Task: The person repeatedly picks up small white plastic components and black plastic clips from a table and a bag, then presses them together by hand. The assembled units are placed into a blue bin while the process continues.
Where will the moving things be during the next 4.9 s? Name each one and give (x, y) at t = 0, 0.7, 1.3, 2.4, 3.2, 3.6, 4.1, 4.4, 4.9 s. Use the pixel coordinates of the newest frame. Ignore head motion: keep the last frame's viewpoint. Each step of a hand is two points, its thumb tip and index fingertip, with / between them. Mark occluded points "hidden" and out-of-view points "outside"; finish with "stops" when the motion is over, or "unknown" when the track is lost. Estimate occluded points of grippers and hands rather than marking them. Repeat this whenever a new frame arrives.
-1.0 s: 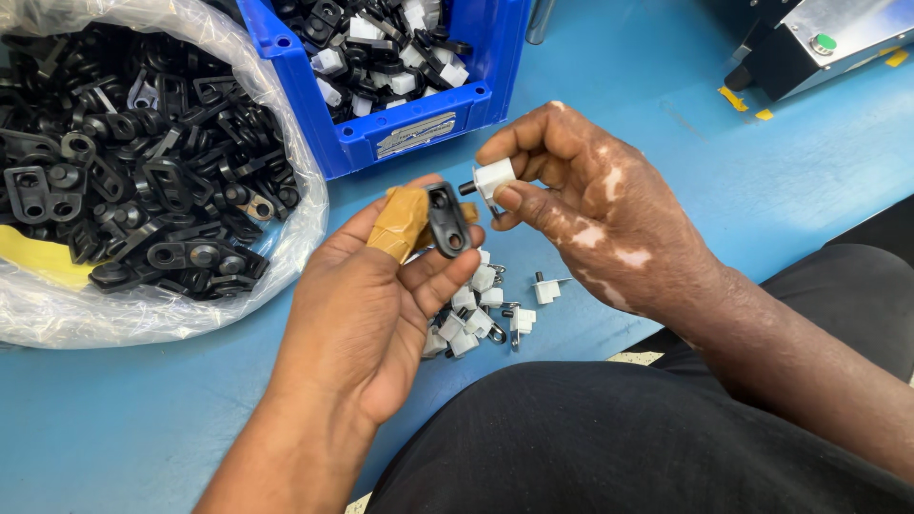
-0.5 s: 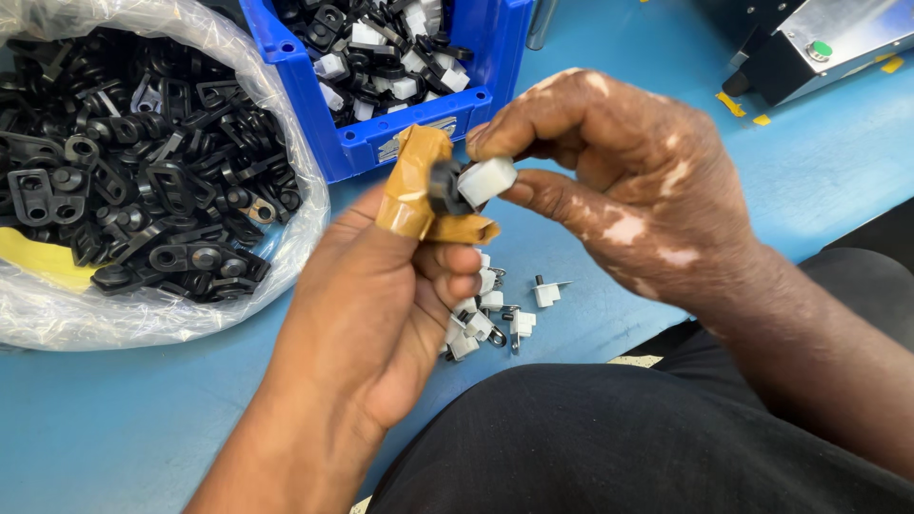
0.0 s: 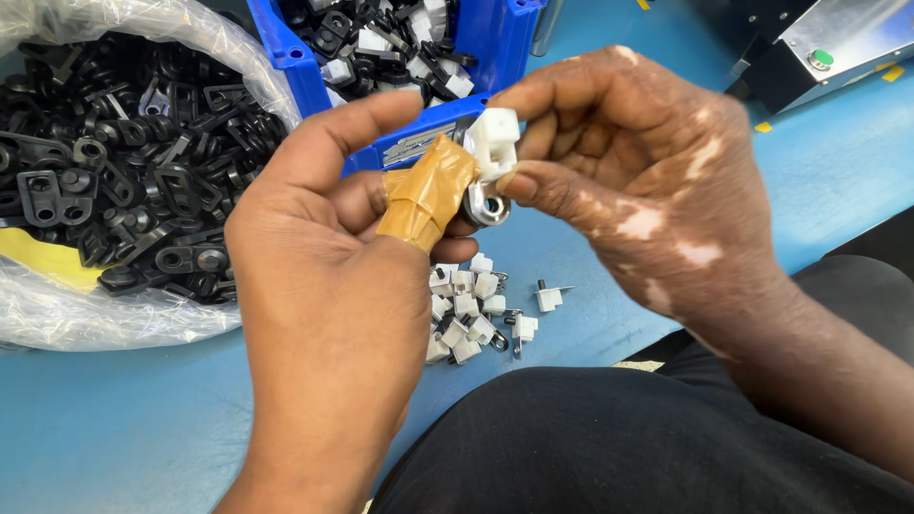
black plastic clip: (481, 208) (471, 144) (489, 103) hidden (558, 106) (550, 126) hidden hidden hidden
white plastic component with metal tab: (494, 143) (536, 110) (563, 115) (557, 130) (542, 178) (548, 179) (499, 140) hidden hidden
white plastic component with metal tab: (550, 298) (550, 298) (550, 298) (550, 298) (550, 298) (550, 298) (550, 298) (550, 298) (534, 266)
left hand: (445, 188)/(424, 116) (444, 138)/(428, 100) (467, 146)/(443, 89) (458, 167)/(424, 87) (489, 165)/(468, 48) (479, 161)/(467, 76) (338, 275)/(326, 256) (204, 275)/(202, 226) (242, 239)/(241, 200)
right hand: (513, 178)/(510, 106) (527, 165)/(557, 81) (522, 151)/(535, 105) (513, 153)/(527, 120) (498, 216)/(562, 97) (513, 245)/(583, 141) (537, 165)/(517, 133) (547, 230)/(564, 197) (528, 283)/(540, 262)

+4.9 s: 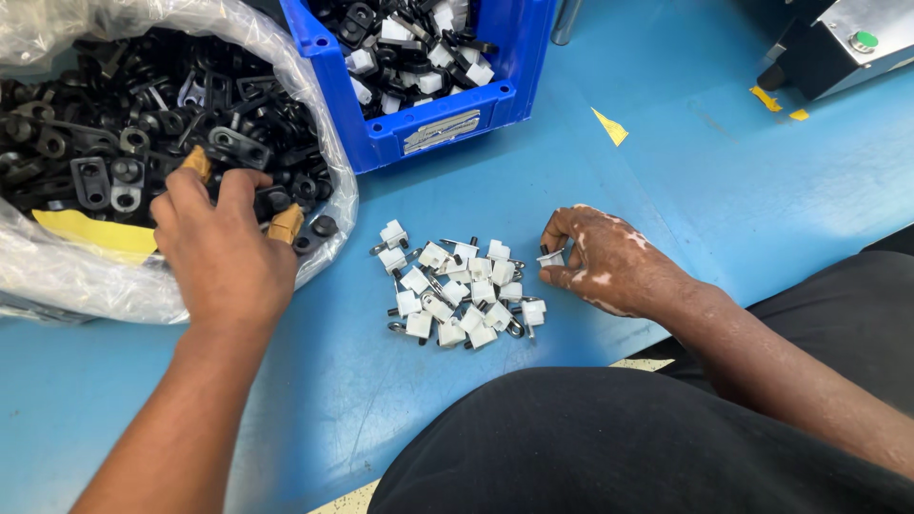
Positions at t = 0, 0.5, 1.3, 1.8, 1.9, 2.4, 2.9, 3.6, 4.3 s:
white plastic component with metal tab: (551, 258) (573, 249) (531, 191) (527, 198) (528, 191) (589, 126) (628, 93) (600, 148) hidden
black plastic clip: hidden hidden (356, 195) (513, 237) (506, 224) (563, 182) (577, 157) (508, 182) (561, 147)
left hand: (261, 226)/(261, 187) (271, 195)/(260, 151) (328, 190)/(332, 171) (471, 215)/(485, 191) (462, 208)/(489, 191) (529, 179)/(515, 100) (520, 137)/(525, 70) (491, 143)/(538, 142) (511, 157)/(480, 28)
right hand: (545, 275)/(557, 254) (554, 224)/(554, 241) (536, 224)/(534, 197) (528, 222)/(520, 184) (534, 219)/(524, 177) (595, 162)/(583, 115) (602, 126)/(601, 64) (598, 147)/(582, 118) (602, 139)/(613, 90)

